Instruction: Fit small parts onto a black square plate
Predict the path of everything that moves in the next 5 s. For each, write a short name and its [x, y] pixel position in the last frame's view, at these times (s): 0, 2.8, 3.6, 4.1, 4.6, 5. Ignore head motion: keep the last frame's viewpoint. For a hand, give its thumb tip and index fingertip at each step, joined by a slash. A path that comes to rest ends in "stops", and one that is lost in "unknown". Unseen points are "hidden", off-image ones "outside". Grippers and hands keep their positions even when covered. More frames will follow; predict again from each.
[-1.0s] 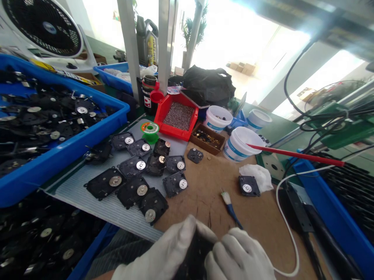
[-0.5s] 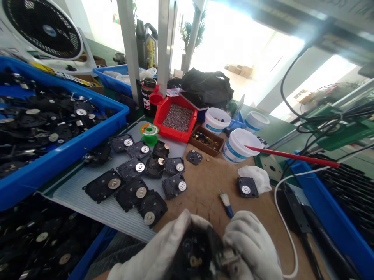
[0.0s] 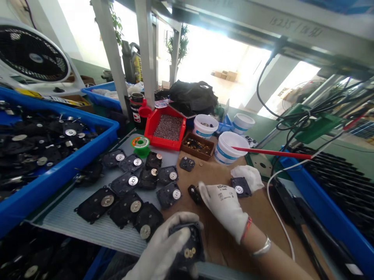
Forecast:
black square gear plate: [187, 244] hidden hidden [194, 229] [201, 238] [197, 238]
right hand: [210, 191]/[203, 188] [203, 133]/[206, 131] [202, 147]/[203, 148] [211, 220]/[205, 216] [213, 222]/[209, 226] [209, 229]/[203, 224]

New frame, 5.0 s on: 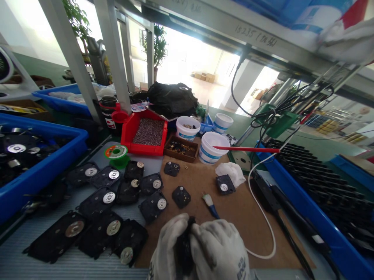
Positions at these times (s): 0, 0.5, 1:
black square gear plate: [185, 249] [187, 239] [185, 238]
right hand: [197, 236]/[190, 232] [207, 234]/[197, 217] [203, 229]/[195, 214]

